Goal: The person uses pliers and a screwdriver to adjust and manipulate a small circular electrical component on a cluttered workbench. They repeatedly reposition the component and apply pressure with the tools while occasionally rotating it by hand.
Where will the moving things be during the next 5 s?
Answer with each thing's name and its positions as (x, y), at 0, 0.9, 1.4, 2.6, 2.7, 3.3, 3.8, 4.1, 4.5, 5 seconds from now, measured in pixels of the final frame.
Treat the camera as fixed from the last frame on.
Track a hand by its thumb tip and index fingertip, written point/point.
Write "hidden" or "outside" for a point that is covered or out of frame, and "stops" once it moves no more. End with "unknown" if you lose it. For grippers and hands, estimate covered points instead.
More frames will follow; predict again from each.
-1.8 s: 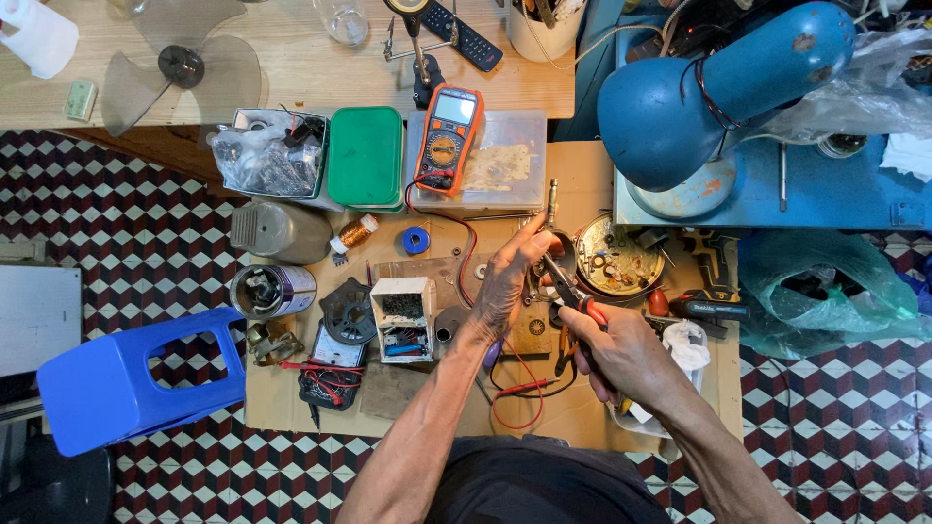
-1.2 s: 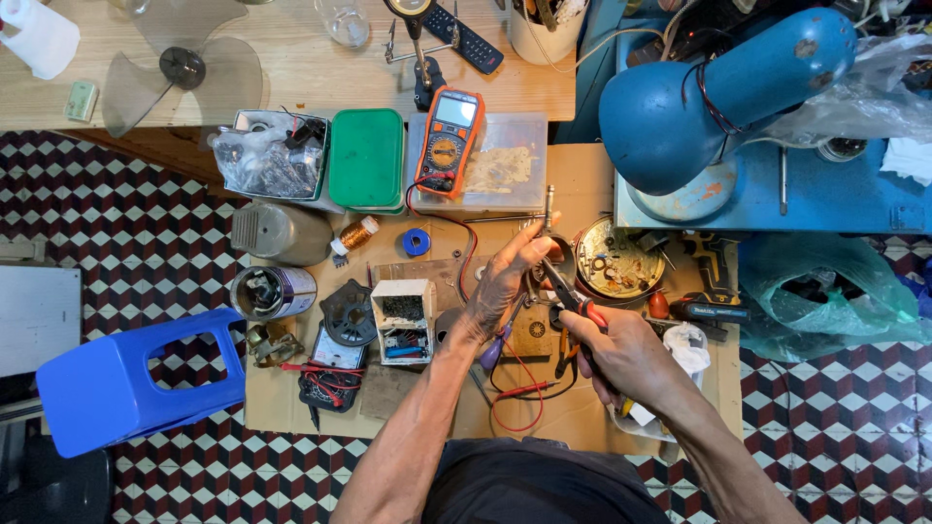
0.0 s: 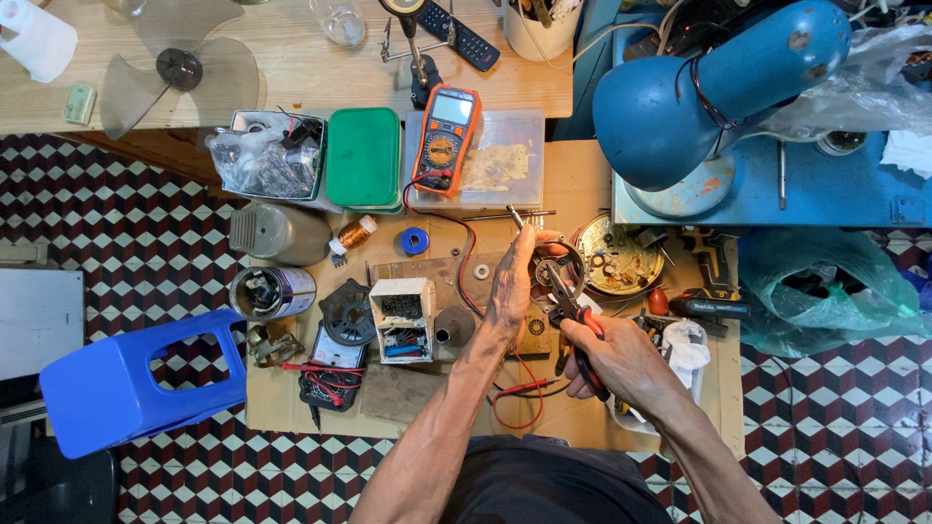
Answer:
red-handled pliers: (577, 316) (577, 306) (579, 307) (582, 302) (582, 302) (589, 301) stops
left hand: (522, 231)/(556, 239) (529, 231)/(556, 240) (533, 235)/(557, 244) (528, 236)/(553, 238) (528, 235)/(553, 237) (541, 247)/(557, 246) (548, 252)/(554, 241) (529, 235)/(551, 233) stops
right hand: (569, 323)/(570, 355) (568, 318)/(576, 352) (574, 320)/(590, 356) (573, 308)/(572, 336) (573, 308)/(571, 337) (581, 311)/(587, 340) (584, 311)/(591, 339) (578, 310)/(584, 341) (578, 311)/(578, 340) (577, 303)/(576, 331)

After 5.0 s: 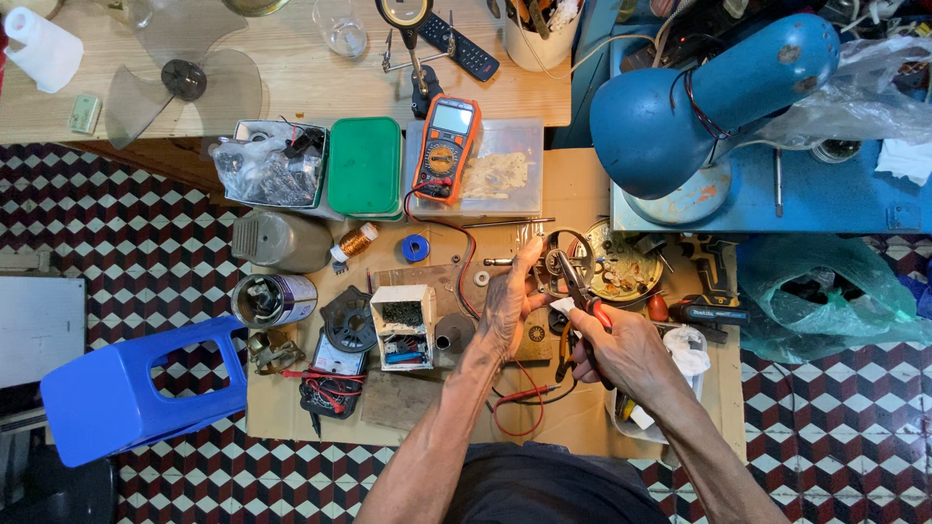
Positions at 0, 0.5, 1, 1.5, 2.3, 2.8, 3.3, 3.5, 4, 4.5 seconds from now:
red-handled pliers: (585, 303) (587, 300) (594, 304) (592, 305) (591, 289) (626, 289) (624, 292) (613, 297) stops
round metal motor end cap with rod: (562, 262) (564, 261) (564, 267) (560, 269) (551, 257) (569, 236) (581, 245) (585, 249) (587, 259) (585, 261)
left hand: (532, 245)/(554, 249) (534, 246)/(552, 253) (549, 254)/(557, 237) (545, 258)/(553, 242) (552, 276)/(573, 231) (571, 254)/(577, 222) (578, 252)/(587, 225) (579, 256)/(586, 230) (582, 265)/(588, 237) (589, 274)/(589, 241)
right hand: (576, 310)/(576, 337) (578, 308)/(579, 340) (583, 311)/(596, 349) (584, 314)/(593, 351) (591, 307)/(624, 324) (615, 296)/(605, 327) (616, 301)/(608, 329) (606, 311)/(605, 336) (603, 317)/(609, 336) (604, 316)/(612, 333)

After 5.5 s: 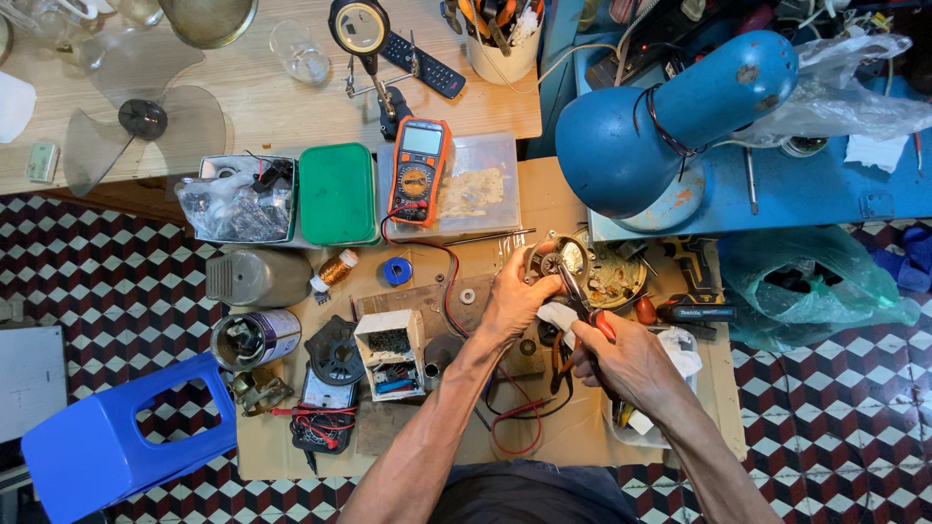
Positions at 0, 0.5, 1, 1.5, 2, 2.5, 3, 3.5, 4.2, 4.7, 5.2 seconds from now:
left hand: (558, 278)/(552, 246) (561, 278)/(557, 249) (561, 280)/(557, 248) (561, 279)/(555, 248) (561, 281)/(555, 244) (524, 264)/(541, 247) (535, 266)/(548, 243) (537, 269)/(543, 245) (549, 267)/(548, 246) (547, 274)/(548, 251) (547, 276)/(544, 245)

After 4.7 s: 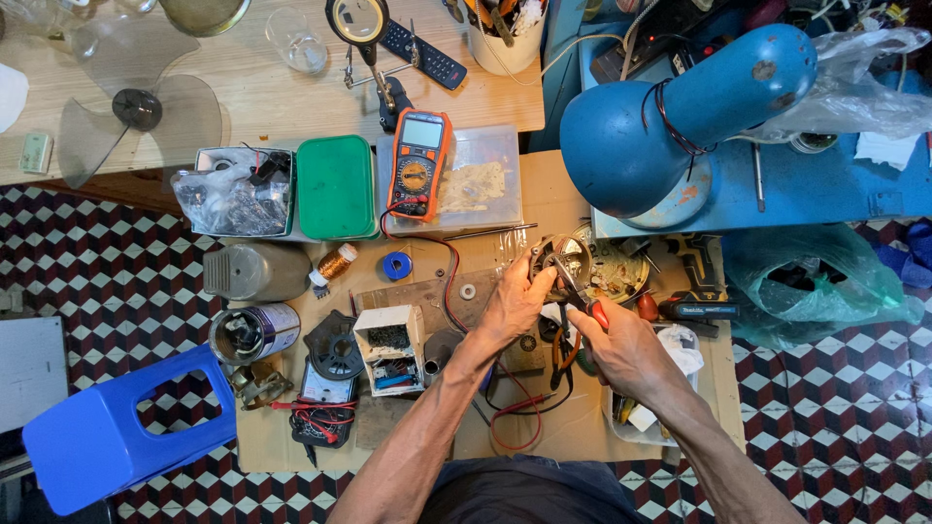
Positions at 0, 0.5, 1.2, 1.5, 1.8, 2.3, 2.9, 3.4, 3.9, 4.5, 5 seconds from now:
left hand: (549, 271)/(550, 248) (549, 274)/(546, 241) (550, 280)/(537, 245) (527, 241)/(552, 241) (519, 239)/(552, 242) (522, 241)/(550, 245) (534, 244)/(553, 225) (544, 251)/(555, 224) (530, 222)/(548, 228) (523, 229)/(549, 238) (527, 231)/(550, 239)

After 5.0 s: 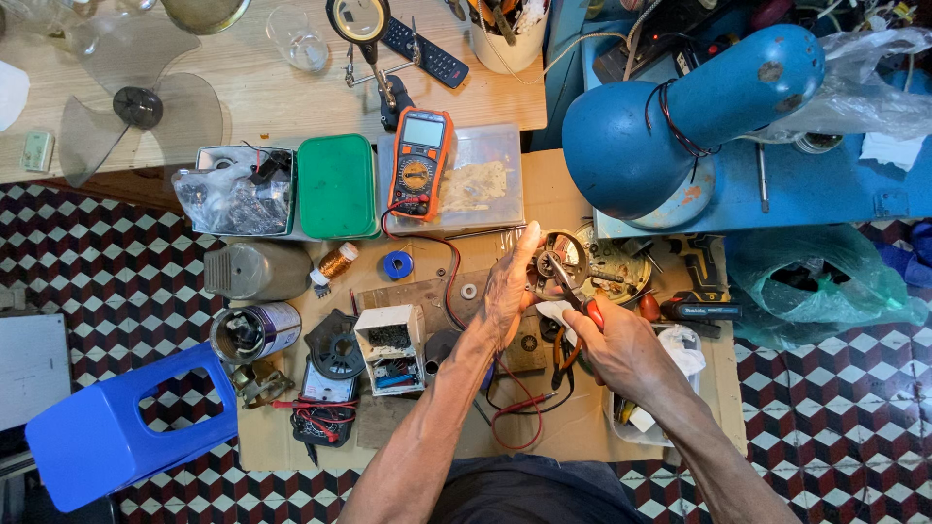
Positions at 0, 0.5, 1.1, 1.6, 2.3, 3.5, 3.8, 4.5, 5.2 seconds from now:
red-handled pliers: (578, 301) (581, 302) (591, 310) (612, 315) (605, 310) (592, 292) (593, 293) (594, 295) (600, 302)
round metal motor end cap with rod: (556, 262) (555, 264) (538, 252) (555, 256) (561, 250) (566, 250) (566, 251) (568, 250) (568, 258)
left hand: (528, 231)/(551, 240) (540, 242)/(555, 235) (510, 223)/(535, 229) (518, 222)/(563, 228) (513, 233)/(554, 224) (521, 235)/(553, 210) (516, 233)/(553, 211) (531, 232)/(558, 212) (550, 249)/(559, 223)
right hand: (571, 311)/(585, 338) (575, 314)/(586, 343) (578, 316)/(587, 353) (596, 324)/(601, 359) (590, 316)/(592, 355) (583, 308)/(589, 338) (584, 309)/(594, 334) (589, 310)/(600, 333) (594, 318)/(608, 347)

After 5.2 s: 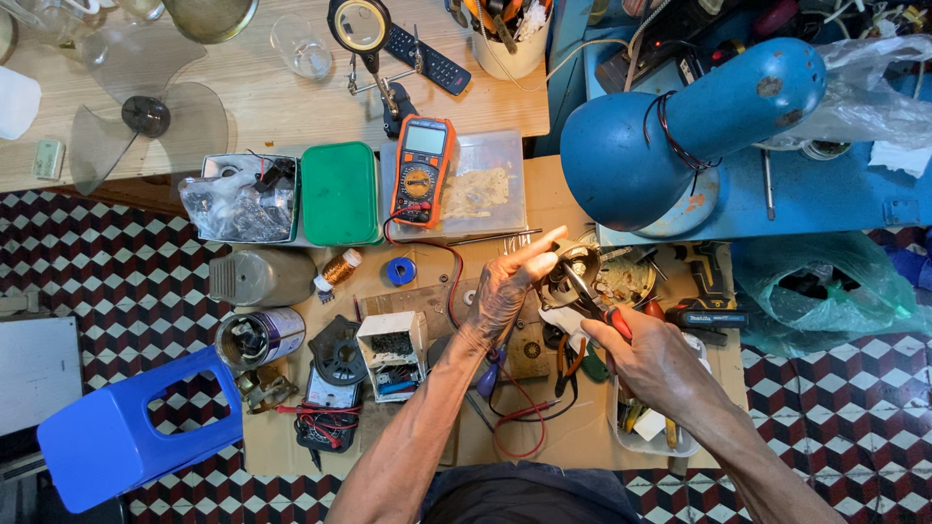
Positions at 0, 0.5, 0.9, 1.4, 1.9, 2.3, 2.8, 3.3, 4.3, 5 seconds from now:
round metal motor end cap with rod: (569, 268) (566, 262) (558, 262) (552, 257) (564, 259) (564, 259) (564, 262) (566, 264) (548, 260) (557, 265)
left hand: (550, 259)/(560, 232) (542, 226)/(568, 235) (526, 232)/(558, 239) (520, 230)/(551, 232) (531, 236)/(555, 231) (533, 237)/(556, 233) (532, 241)/(555, 237) (547, 248)/(559, 243) (508, 238)/(542, 234) (518, 251)/(539, 231)
right hand: (595, 327)/(610, 357) (591, 320)/(614, 335) (584, 317)/(586, 353) (587, 319)/(586, 352) (582, 317)/(586, 352) (584, 313)/(587, 348) (581, 311)/(590, 351) (580, 319)/(600, 354) (599, 330)/(600, 372) (580, 327)/(575, 359)

